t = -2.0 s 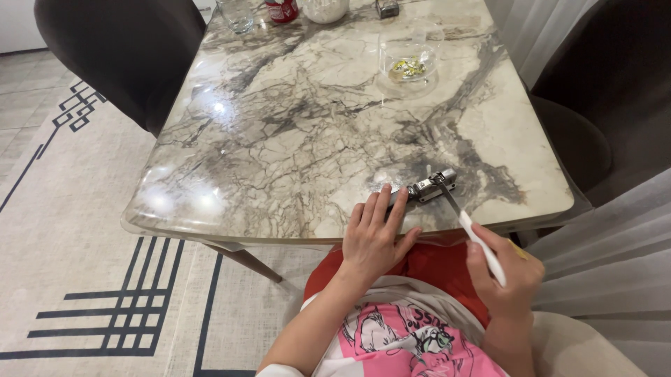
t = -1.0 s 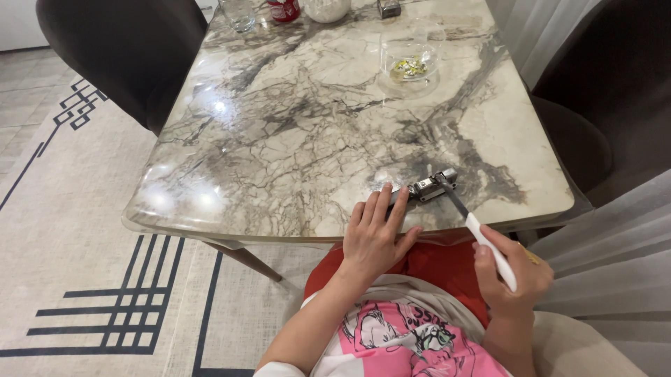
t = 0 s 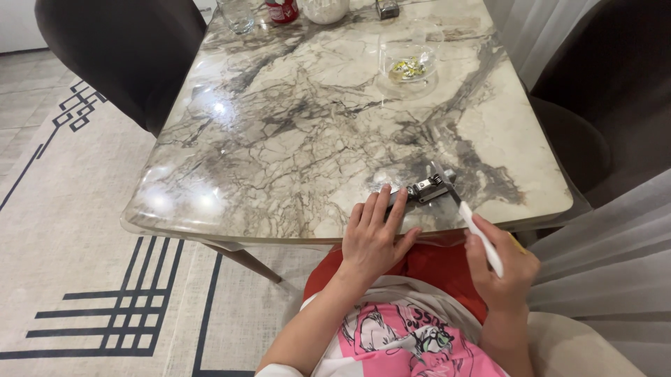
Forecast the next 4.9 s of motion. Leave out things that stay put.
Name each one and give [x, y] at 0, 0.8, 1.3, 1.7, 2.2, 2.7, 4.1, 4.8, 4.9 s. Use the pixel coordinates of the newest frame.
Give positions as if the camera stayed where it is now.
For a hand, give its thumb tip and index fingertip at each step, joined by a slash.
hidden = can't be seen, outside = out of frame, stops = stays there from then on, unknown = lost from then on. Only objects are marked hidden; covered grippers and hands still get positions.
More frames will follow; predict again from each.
white-handled knife: [469, 217] [475, 226] [467, 221] [456, 209] [454, 210] [458, 210] [467, 215] [462, 215] [472, 225]
right hand: [471, 233]/[469, 217] [485, 246]/[488, 228] [471, 235]/[471, 224] [462, 224]/[458, 211] [459, 226]/[457, 213] [463, 231]/[466, 212] [474, 236]/[478, 217] [465, 229]/[463, 216] [477, 240]/[476, 227]

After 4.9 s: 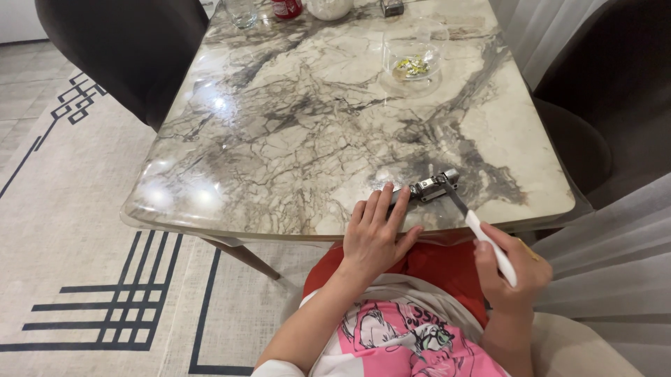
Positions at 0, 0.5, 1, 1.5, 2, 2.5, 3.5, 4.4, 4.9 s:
white-handled knife: [475, 224] [468, 218] [463, 213] [466, 215] [468, 218] [470, 221] [473, 223] [465, 216] [455, 208]
right hand: [480, 239]/[479, 226] [473, 234]/[473, 224] [469, 227]/[466, 216] [470, 232]/[469, 218] [473, 234]/[473, 222] [481, 242]/[482, 225] [478, 237]/[477, 226] [470, 232]/[469, 220] [458, 220]/[455, 208]

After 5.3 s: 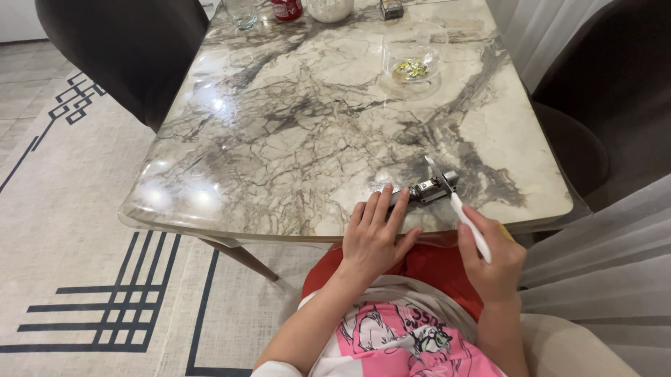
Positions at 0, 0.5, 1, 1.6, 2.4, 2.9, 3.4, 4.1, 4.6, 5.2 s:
white-handled knife: [458, 206] [468, 213] [472, 223] [472, 218] [460, 213] [463, 215] [469, 220] [453, 204] [464, 210] [467, 218]
right hand: [462, 222]/[461, 208] [477, 232]/[480, 216] [476, 237]/[475, 225] [482, 240]/[485, 221] [464, 226]/[464, 214] [467, 229]/[466, 217] [473, 234]/[474, 222] [456, 218]/[454, 206] [467, 225]/[468, 212] [472, 233]/[472, 221]

